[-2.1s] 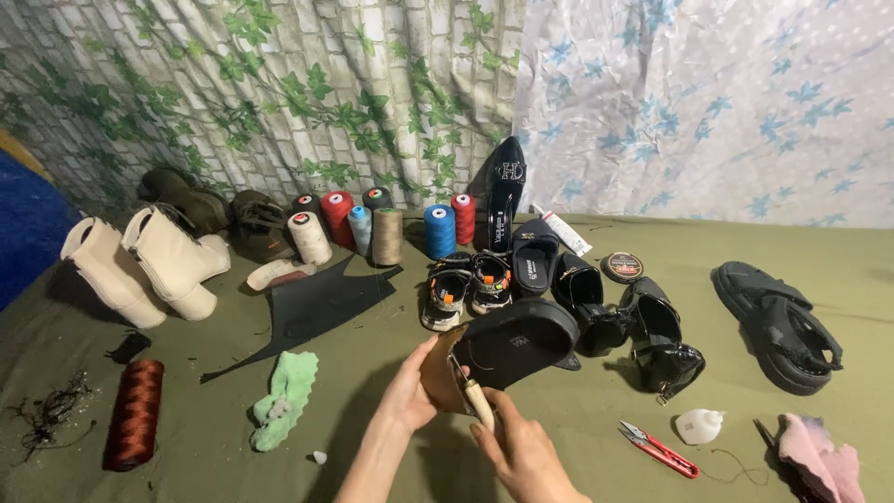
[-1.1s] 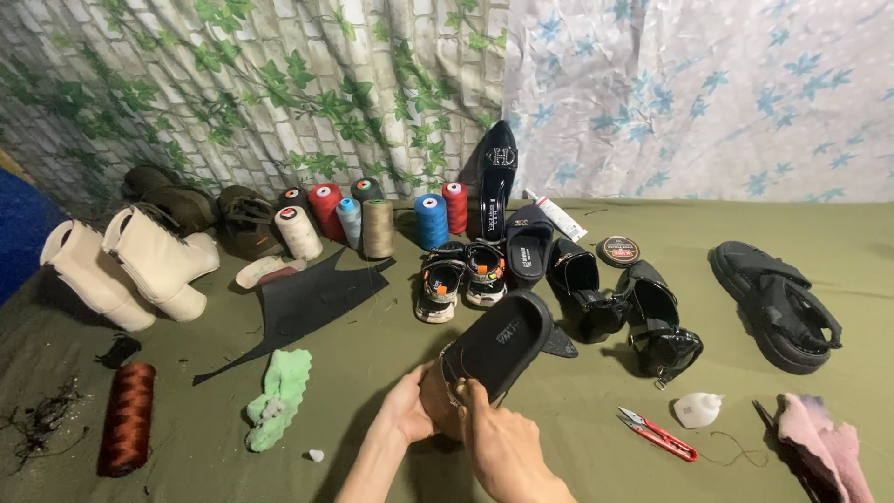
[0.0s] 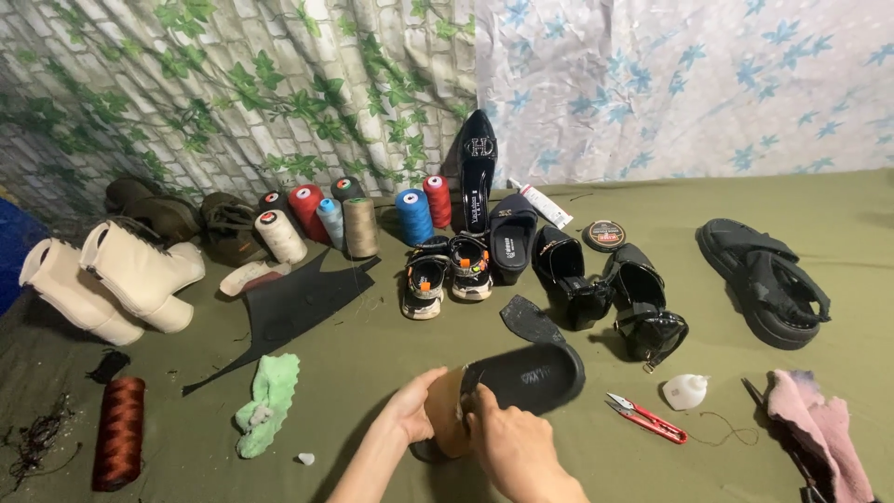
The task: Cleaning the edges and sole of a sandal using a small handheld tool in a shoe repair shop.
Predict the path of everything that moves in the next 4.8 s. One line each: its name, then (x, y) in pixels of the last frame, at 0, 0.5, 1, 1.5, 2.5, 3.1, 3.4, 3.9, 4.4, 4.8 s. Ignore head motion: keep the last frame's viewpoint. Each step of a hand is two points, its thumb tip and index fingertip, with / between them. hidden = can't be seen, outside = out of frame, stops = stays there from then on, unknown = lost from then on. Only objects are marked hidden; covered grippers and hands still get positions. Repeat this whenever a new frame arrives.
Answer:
black slide sandal with tan strap: (494, 394) (481, 357) (424, 311) (460, 380) (477, 372) stops
wooden-handled stitching awl: (471, 404) (497, 400) (513, 407) (520, 410) (530, 404) (543, 403) stops
left hand: (447, 367)/(460, 381) (425, 329)/(413, 370) (364, 315)/(376, 346) (439, 314)/(407, 335) (410, 343)/(413, 350) (451, 405)/(456, 409) (474, 385)/(477, 352) (462, 364)/(469, 361) (449, 417)/(449, 427) (486, 405)/(485, 378)
right hand: (473, 417)/(484, 388) (509, 413)/(486, 387) (517, 422)/(490, 402) (531, 421)/(508, 406) (527, 414)/(525, 397) (540, 410)/(532, 420) (539, 410)/(535, 423) (540, 410)/(535, 413) stops

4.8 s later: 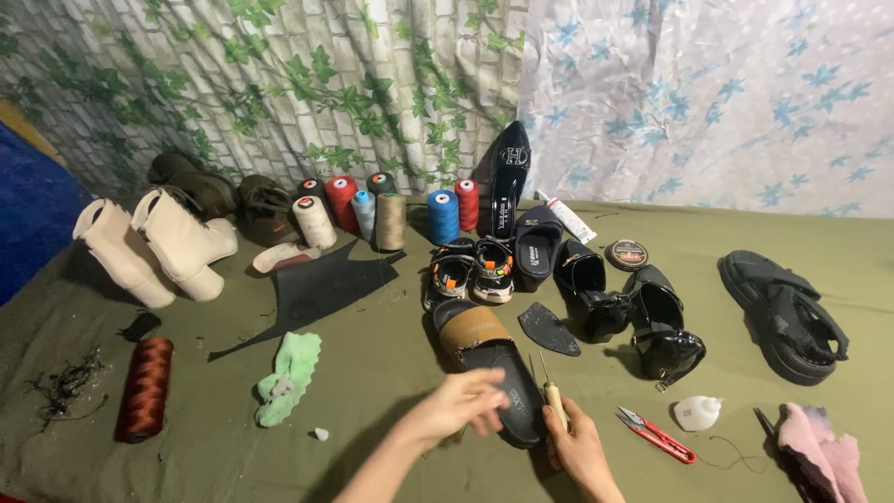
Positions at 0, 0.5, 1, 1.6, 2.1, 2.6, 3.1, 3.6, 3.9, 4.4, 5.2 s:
black slide sandal with tan strap: (489, 366) (491, 369) (450, 349) (459, 361) (461, 357) (463, 353) stops
wooden-handled stitching awl: (553, 400) (550, 403) (549, 408) (513, 409) (509, 387) (508, 380) (505, 371) (503, 371) (500, 370) (500, 372) (496, 365)
left hand: (498, 395)/(498, 373) (495, 330)/(495, 341) (464, 312)/(443, 323) (465, 325)/(462, 326) (466, 320)/(459, 327) (476, 337)/(471, 332) (474, 335)/(439, 355) stops
right hand: (546, 409)/(541, 409) (544, 415)/(544, 418) (551, 421)/(538, 403) (512, 427)/(509, 394) (509, 396)/(509, 387) (509, 393)/(507, 381) (509, 383)/(509, 374) (506, 380)/(506, 370) (503, 380)/(504, 369) (504, 380)/(507, 372) (525, 394)/(505, 361)

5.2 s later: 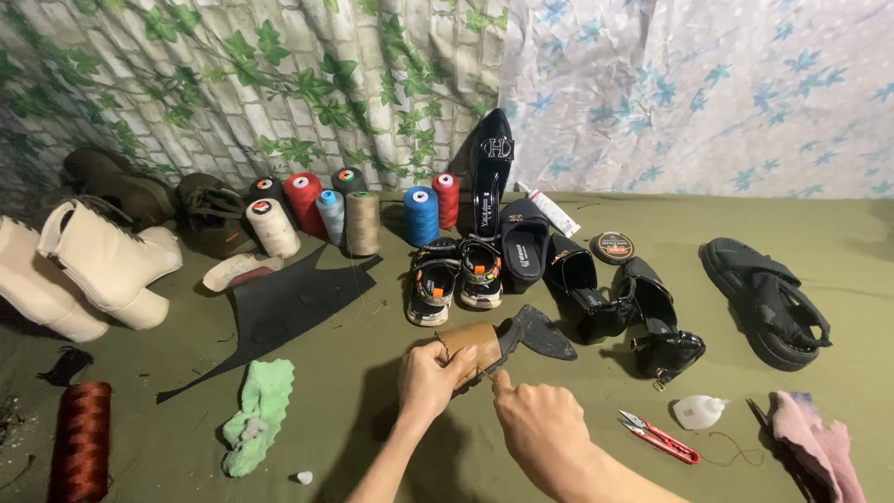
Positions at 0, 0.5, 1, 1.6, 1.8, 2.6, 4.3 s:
wooden-handled stitching awl: (500, 383) (504, 372) (502, 366) (501, 366) (506, 363) (509, 375) (509, 374)
right hand: (535, 414)/(509, 377) (510, 382)/(523, 392) (527, 381)/(522, 390) (522, 385)/(513, 384) (507, 368)/(520, 385) (523, 377)/(524, 390) (510, 372)/(515, 405)

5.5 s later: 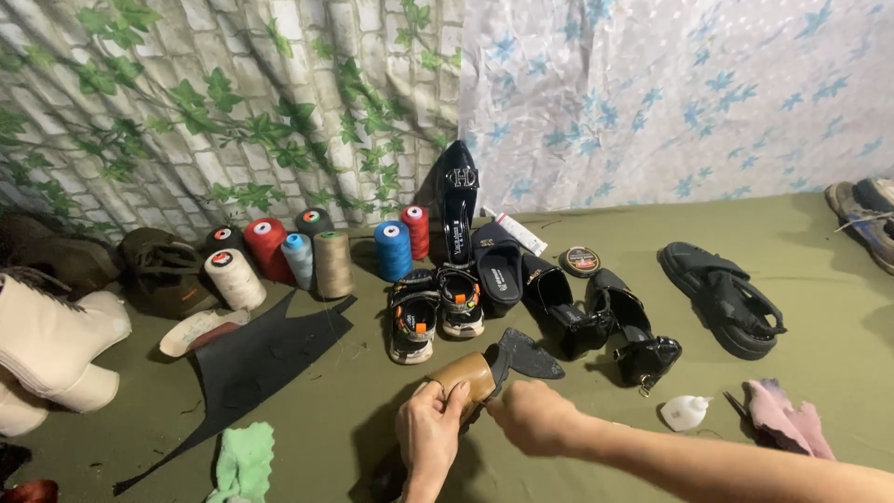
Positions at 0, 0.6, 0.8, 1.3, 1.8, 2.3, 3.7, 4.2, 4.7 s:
black slide sandal with tan strap: (453, 395) (455, 412) (461, 423) (468, 442) (468, 441) (480, 447) hidden (458, 429) (461, 429)
wooden-handled stitching awl: (496, 405) (506, 438) (514, 455) (518, 482) (526, 483) (526, 481) hidden (512, 470) (504, 466)
left hand: (464, 385)/(441, 420) (470, 403)/(443, 434) (475, 423)/(459, 447) (463, 443)/(492, 418) (460, 427)/(470, 442) (499, 426)/(488, 433) (504, 417)/(489, 409) (450, 381)/(444, 358) (493, 445)/(498, 453)
right hand: (517, 412)/(512, 415) (503, 425)/(502, 461) (518, 440)/(506, 473) (517, 487)/(500, 496) (528, 492)/(509, 492) (529, 487)/(511, 493) unknown

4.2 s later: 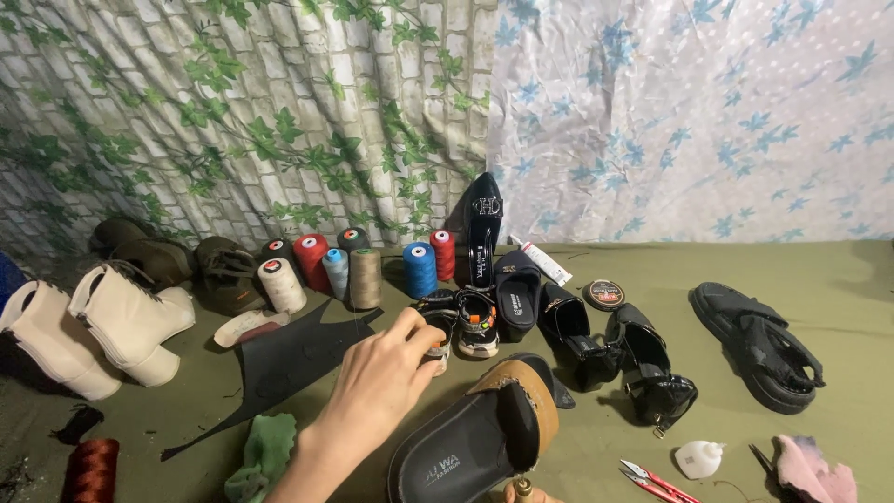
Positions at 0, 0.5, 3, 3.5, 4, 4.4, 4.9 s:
black slide sandal with tan strap: (472, 440) (470, 435) (448, 442) stops
left hand: (442, 365)/(439, 345) (484, 438)/(488, 445) (459, 425)/(451, 434) (457, 430)/(448, 427) (458, 428)/(448, 425) (464, 433)/(448, 427) (463, 425)/(454, 424)
right hand: (822, 485)/(784, 452) (814, 461)/(792, 426) outside/(485, 497) outside/(485, 498) (507, 502)/(484, 497) stops

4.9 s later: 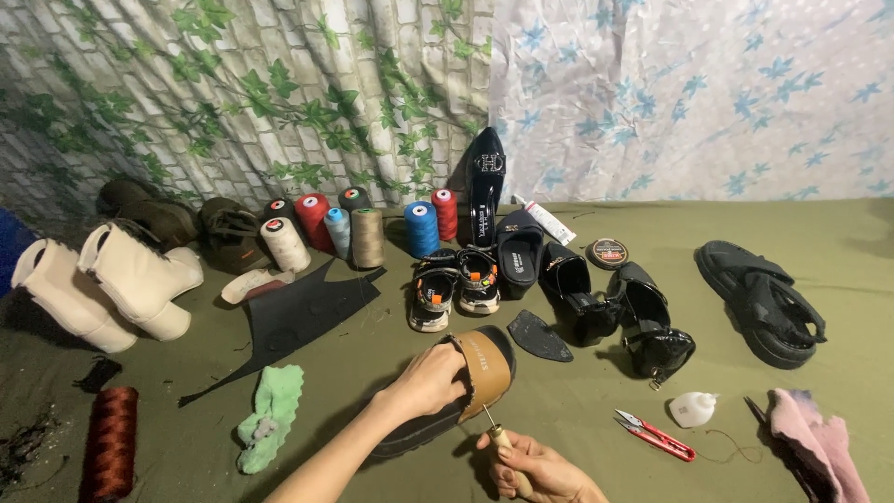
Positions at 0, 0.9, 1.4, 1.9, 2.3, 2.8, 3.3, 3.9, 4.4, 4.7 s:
wooden-handled stitching awl: (500, 439) (509, 437) (511, 428) (514, 414) (508, 413) (511, 416) stops
left hand: (459, 383)/(450, 381) (455, 379)/(455, 389) (457, 374)/(452, 383) (455, 361)/(456, 369) (453, 361)/(454, 369) (458, 374)/(452, 375) (457, 369)/(451, 378) (453, 374)/(454, 381) (449, 387)/(459, 396) (452, 384)/(448, 393)
right hand: (497, 450)/(478, 445) (516, 449)/(492, 449) (520, 438)/(494, 441) (523, 425)/(498, 430) (519, 424)/(493, 428) (520, 426)/(496, 430) (521, 427)/(497, 430) (518, 429)/(496, 433) stops

